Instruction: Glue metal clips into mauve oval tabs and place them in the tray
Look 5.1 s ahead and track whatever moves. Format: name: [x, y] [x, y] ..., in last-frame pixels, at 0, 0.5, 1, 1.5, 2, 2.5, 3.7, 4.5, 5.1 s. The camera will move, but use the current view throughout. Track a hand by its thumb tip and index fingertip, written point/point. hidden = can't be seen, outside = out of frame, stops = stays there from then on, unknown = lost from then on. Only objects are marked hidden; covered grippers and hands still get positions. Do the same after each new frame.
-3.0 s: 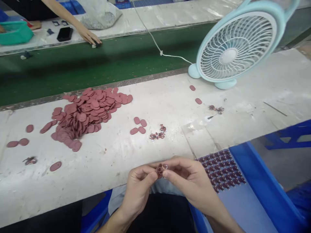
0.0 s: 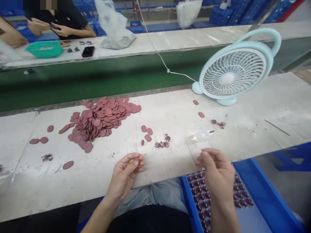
translucent glue bottle: [199, 137] [199, 137] [194, 144] [199, 162] [191, 165] [194, 170] [188, 204] [194, 190] [192, 143]
mauve oval tab: [142, 142] [141, 142] [139, 141] [138, 140] [136, 143] [131, 156] [154, 187] [154, 185] [139, 174]
left hand: [138, 160]/[138, 155] [145, 133]/[149, 133] [142, 136]/[147, 139] [133, 144]/[140, 138] [137, 145]/[141, 146] [131, 157]/[141, 150] [152, 187]/[157, 180] [151, 184]/[156, 177] [136, 174]/[141, 168]
right hand: [206, 152]/[208, 151] [213, 135]/[197, 128] [196, 139]/[190, 138] [206, 154]/[190, 156] [198, 158]/[184, 160] [204, 163]/[187, 162] [171, 201]/[176, 183] [186, 189]/[178, 174] [173, 155]/[168, 147]

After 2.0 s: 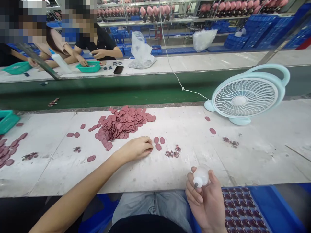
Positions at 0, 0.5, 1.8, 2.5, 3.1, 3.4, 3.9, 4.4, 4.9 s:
translucent glue bottle: [201, 177] [203, 182] [197, 209] [202, 197] [202, 156] stops
mauve oval tab: [150, 148] [147, 158] [165, 189] [164, 188] [152, 176] [149, 176] [154, 179] [156, 181] [159, 183]
small red and silver clip: hidden hidden hidden hidden [171, 152] [173, 155] [160, 177] [160, 178] [161, 179]
left hand: [151, 151]/[153, 152] [147, 159]/[155, 154] [163, 189]/[168, 184] [162, 187]/[167, 182] [149, 175]/[153, 171] [147, 175]/[151, 171] [152, 182]/[155, 174] [157, 185]/[157, 175] [158, 186]/[157, 184]
right hand: [208, 170]/[194, 170] [213, 176]/[196, 173] [181, 203]/[185, 189] [195, 195]/[188, 181] [184, 164]/[180, 156] [176, 158]/[175, 154] [165, 188]/[161, 178] [163, 188]/[162, 179] [163, 190]/[163, 182]

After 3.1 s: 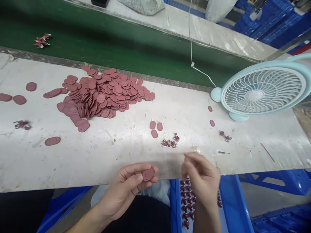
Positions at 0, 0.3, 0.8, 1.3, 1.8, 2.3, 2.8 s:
mauve oval tab: [148, 174] [145, 174] [153, 180] [156, 182] [158, 183] [163, 186] [174, 188]
small red and silver clip: [173, 144] [172, 146] [164, 181] [162, 181] [164, 182] [170, 185] [180, 187]
left hand: [145, 173]/[150, 166] [143, 173]/[147, 167] [150, 183]/[154, 172] [155, 187]/[157, 175] [156, 187]/[155, 184] [162, 188]/[163, 191] [174, 193]/[176, 197]
right hand: [189, 160]/[185, 151] [174, 149]/[172, 143] [166, 191]/[164, 180] [162, 189]/[164, 180] [163, 192]/[165, 184] [169, 195]/[172, 187] [178, 193]/[182, 189]

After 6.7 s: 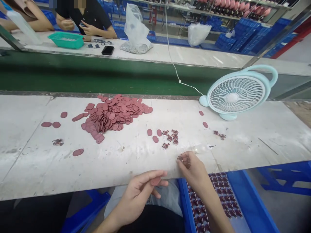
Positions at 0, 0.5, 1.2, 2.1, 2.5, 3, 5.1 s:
mauve oval tab: [155, 181] [169, 187] [164, 182] [165, 184] [167, 184] [171, 185] outside
small red and silver clip: [182, 159] [176, 188] [171, 191] [170, 185] [173, 183] [177, 187] outside
left hand: [157, 178]/[166, 173] [161, 187]/[176, 181] [162, 191]/[162, 176] [162, 192]/[164, 178] [167, 190]/[166, 189] [170, 191]/[171, 191] unknown
right hand: [180, 159]/[180, 158] [178, 192]/[175, 184] [171, 197]/[169, 186] [171, 195]/[169, 182] [172, 193]/[170, 182] [175, 194]/[175, 187] outside

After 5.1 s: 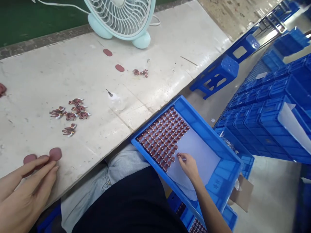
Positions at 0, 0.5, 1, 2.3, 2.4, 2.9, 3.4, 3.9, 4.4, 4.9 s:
translucent glue bottle: [116, 100] [116, 100] [116, 100] [73, 170] [72, 170] [40, 181] [17, 192] [114, 111] [103, 104] [103, 104]
mauve oval tab: hidden hidden [43, 160] [36, 181] [29, 181] [24, 184] [29, 185] [19, 189] [25, 187] [21, 191]
right hand: [178, 156]/[179, 155] [174, 158]/[175, 155] [171, 145]/[170, 142] [41, 187]/[51, 162] [40, 187]/[52, 159] [2, 200]/[28, 168] outside/[16, 174] [111, 102]/[104, 99] [45, 146]/[35, 125] [56, 148]/[48, 119]

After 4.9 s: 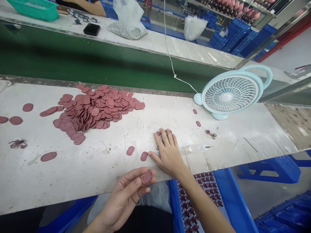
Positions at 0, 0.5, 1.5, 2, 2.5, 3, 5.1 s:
bunch of red and silver clips: [164, 135] [171, 148] stops
mauve oval tab: [146, 177] [145, 180] [147, 178] [156, 186] [160, 186] [161, 184] hidden
small red and silver clip: [158, 149] [164, 159] [165, 180] [162, 185] [165, 184] [166, 182] [204, 232]
left hand: [141, 177]/[146, 169] [142, 179]/[147, 173] [145, 181]/[147, 172] [155, 190]/[155, 181] [159, 190]/[159, 192] [159, 185]/[161, 190] unknown
right hand: [149, 153]/[155, 134] [167, 162]/[165, 155] [165, 183]/[163, 175] [162, 192]/[163, 184] [165, 191]/[166, 187] [164, 189]/[167, 184] [201, 228]/[203, 226]

